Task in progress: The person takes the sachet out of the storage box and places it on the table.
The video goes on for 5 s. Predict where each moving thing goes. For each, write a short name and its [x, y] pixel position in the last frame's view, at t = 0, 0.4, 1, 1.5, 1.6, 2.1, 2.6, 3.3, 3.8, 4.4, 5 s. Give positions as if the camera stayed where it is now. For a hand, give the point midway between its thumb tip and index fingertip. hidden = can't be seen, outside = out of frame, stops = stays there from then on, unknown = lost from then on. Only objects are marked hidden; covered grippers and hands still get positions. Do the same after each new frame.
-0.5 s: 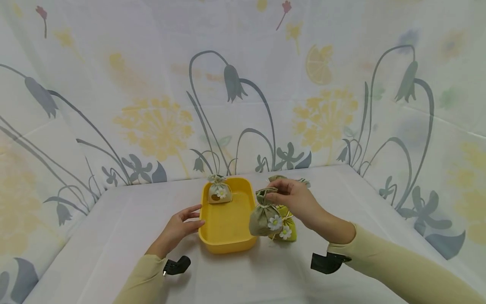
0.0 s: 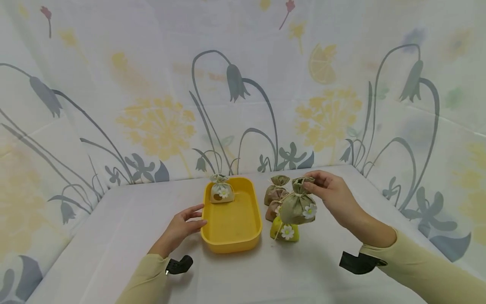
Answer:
olive green sachet with white flower: [297, 207] [316, 202] [313, 205] [307, 210] stops
right hand: [304, 181] [322, 179] [320, 187] [314, 190] [314, 190] [317, 190] [322, 189] [303, 191] [284, 191] [255, 188] [241, 180]

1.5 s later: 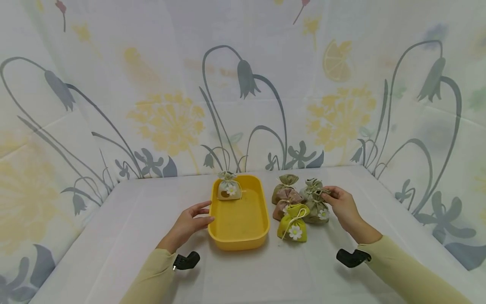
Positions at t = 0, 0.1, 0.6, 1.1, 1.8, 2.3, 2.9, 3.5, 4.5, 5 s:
right hand: [323, 191] [323, 191] [327, 191] [332, 190] [313, 192] [293, 191] [263, 187] [250, 178] [239, 174] [232, 175]

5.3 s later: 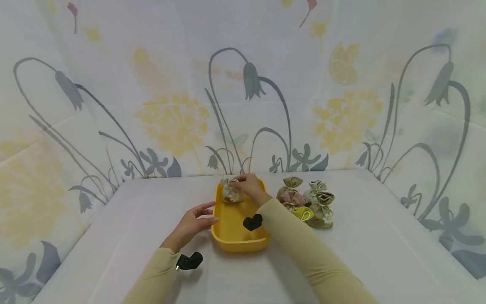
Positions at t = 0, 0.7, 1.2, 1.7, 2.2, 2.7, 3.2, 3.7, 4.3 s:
pale mint sachet with flower and brown patch: [232, 192] [232, 199] [232, 210] [243, 218] [256, 232] [282, 237] [306, 237] [330, 234] [327, 229]
right hand: [233, 182] [236, 185] [237, 194] [247, 200] [263, 211] [287, 216] [316, 215] [339, 214] [334, 210]

